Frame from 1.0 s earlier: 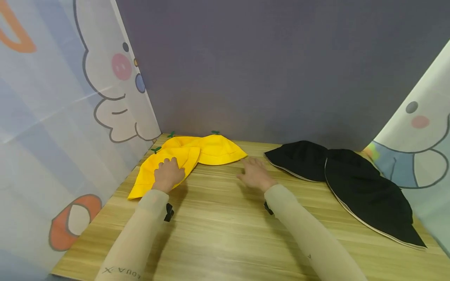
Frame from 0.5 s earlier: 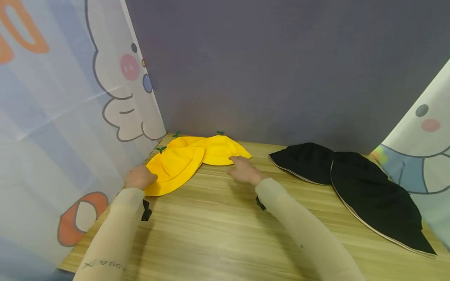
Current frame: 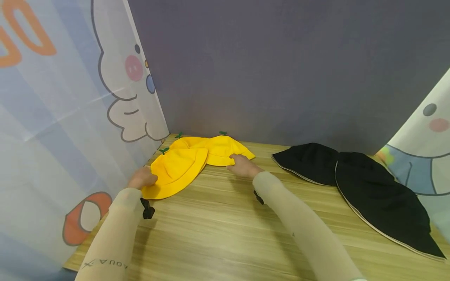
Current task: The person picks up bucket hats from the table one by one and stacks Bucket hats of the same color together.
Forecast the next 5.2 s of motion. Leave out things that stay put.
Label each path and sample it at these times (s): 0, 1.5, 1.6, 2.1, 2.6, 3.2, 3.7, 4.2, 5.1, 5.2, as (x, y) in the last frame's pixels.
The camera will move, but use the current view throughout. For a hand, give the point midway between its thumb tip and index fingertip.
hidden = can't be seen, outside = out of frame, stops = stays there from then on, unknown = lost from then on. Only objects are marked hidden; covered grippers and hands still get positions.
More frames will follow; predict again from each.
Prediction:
yellow bucket hat with green sprout: (174, 171) (191, 183) (195, 182) (211, 178) (227, 179) (248, 181) (263, 191) (267, 200) stops
left hand: (145, 183) (162, 177) (166, 176) (183, 172) (200, 171) (221, 172) (237, 179) (244, 190) (250, 210) (250, 210)
right hand: (227, 163) (220, 177) (224, 177) (242, 177) (261, 180) (283, 186) (298, 197) (304, 208) (276, 213) (276, 213)

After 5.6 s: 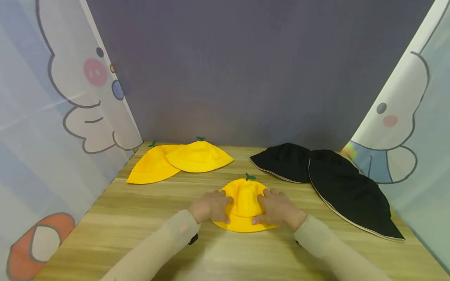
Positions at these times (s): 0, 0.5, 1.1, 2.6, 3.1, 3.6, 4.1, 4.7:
left hand: (231, 217) (230, 217) (229, 206) (198, 166) (185, 157) (179, 158) stops

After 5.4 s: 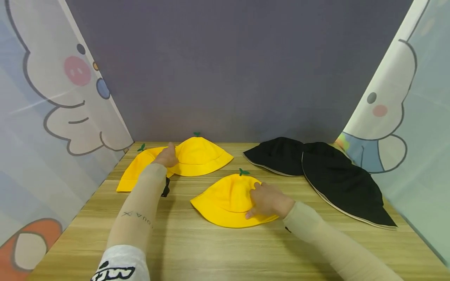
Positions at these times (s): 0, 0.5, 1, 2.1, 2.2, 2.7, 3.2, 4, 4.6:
yellow bucket hat with green sprout: (198, 156) (202, 157) (203, 158) (206, 155) (208, 152) (215, 150) (225, 154) (240, 166) (241, 185)
left hand: (170, 153) (176, 156) (178, 159) (179, 154) (180, 151) (187, 149) (195, 153) (209, 166) (207, 186)
right hand: (249, 212) (247, 187) (237, 162) (227, 155) (228, 154) (241, 149) (253, 153) (272, 169) (275, 189)

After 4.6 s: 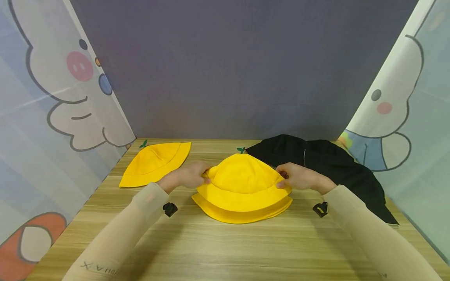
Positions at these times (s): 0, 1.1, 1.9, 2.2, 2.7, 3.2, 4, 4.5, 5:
yellow bucket hat with green sprout: (243, 182) (242, 194) stops
left hand: (209, 182) (209, 194) (213, 189) (214, 190) (213, 190) (205, 185) (149, 163) (129, 172) (128, 175)
right hand: (277, 186) (274, 200) (271, 193) (258, 194) (254, 205) stops

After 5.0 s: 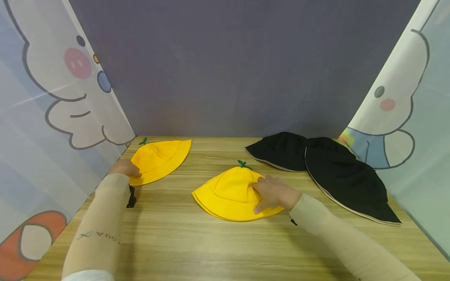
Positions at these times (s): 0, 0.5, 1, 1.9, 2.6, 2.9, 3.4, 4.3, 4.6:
yellow bucket hat with green sprout: (156, 160) (169, 161) (183, 162) (200, 162) (202, 162) (202, 163) (201, 162) (203, 158) (202, 151)
left hand: (128, 173) (142, 172) (154, 172) (172, 168) (172, 167) (173, 168) (172, 168) (170, 158) (168, 150)
right hand: (254, 203) (254, 205) (255, 205) (243, 170) (231, 158) (229, 159) (228, 161) (230, 153) (230, 147)

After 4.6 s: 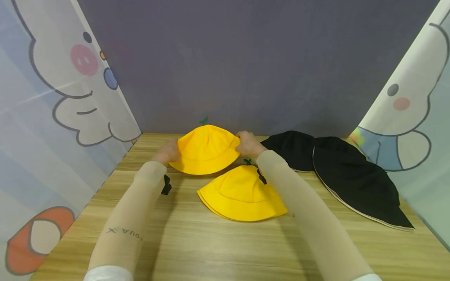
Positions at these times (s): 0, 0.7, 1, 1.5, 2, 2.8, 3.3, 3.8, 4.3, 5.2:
yellow bucket hat with green sprout: (207, 150) (217, 147) (224, 149) (236, 156) (244, 166) (250, 184) (249, 188) stops
left hand: (173, 148) (181, 143) (187, 144) (197, 149) (205, 158) (213, 172) (212, 178) (213, 181) (212, 182) (245, 198)
right hand: (235, 146) (249, 144) (258, 148) (272, 157) (283, 170) (290, 191) (286, 194) (288, 194) (271, 196) (268, 200)

